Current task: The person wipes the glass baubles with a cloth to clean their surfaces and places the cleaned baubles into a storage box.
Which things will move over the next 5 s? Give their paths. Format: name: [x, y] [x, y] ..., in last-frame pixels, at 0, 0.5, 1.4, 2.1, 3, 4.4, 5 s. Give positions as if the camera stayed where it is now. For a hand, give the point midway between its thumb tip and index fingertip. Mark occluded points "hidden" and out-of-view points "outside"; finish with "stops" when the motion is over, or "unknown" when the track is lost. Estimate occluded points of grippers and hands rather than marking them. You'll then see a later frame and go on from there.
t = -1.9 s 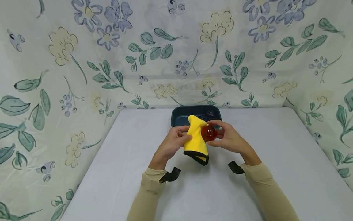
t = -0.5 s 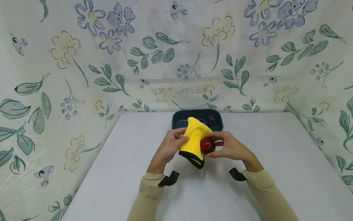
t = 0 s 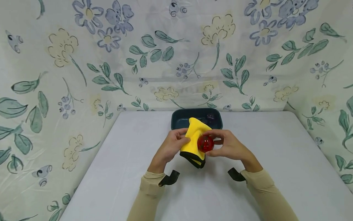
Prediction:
yellow cloth with black trim: [194, 142] [195, 145] [195, 145] [192, 145] [194, 150] [194, 146] [193, 145]

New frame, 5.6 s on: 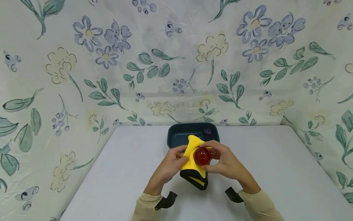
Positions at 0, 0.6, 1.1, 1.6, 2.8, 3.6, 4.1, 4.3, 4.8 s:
red glass bauble: [202, 157] [205, 152] [203, 151] [205, 151] [204, 155] [208, 152] [209, 152] [208, 153] [207, 156]
right hand: [191, 156] [195, 150] [194, 150] [194, 150] [192, 156] [196, 152] [197, 152] [197, 153] [195, 157]

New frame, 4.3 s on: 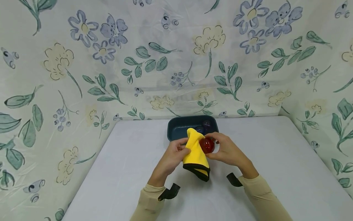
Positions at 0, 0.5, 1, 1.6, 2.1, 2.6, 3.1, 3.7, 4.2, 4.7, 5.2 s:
yellow cloth with black trim: [195, 155] [192, 152] [190, 150] [192, 155] [194, 156] [199, 157] [197, 164] [190, 167] [187, 167] stops
red glass bauble: [207, 145] [205, 148] [203, 153] [201, 150] [201, 145] [202, 140] [203, 139] [199, 132] [188, 126] [181, 125] [178, 127]
left hand: [182, 142] [179, 140] [177, 140] [181, 142] [181, 143] [183, 143] [180, 153] [166, 165] [162, 167] stops
right hand: [196, 146] [194, 150] [192, 153] [191, 151] [190, 147] [192, 140] [194, 139] [191, 133] [180, 128] [173, 126] [170, 128]

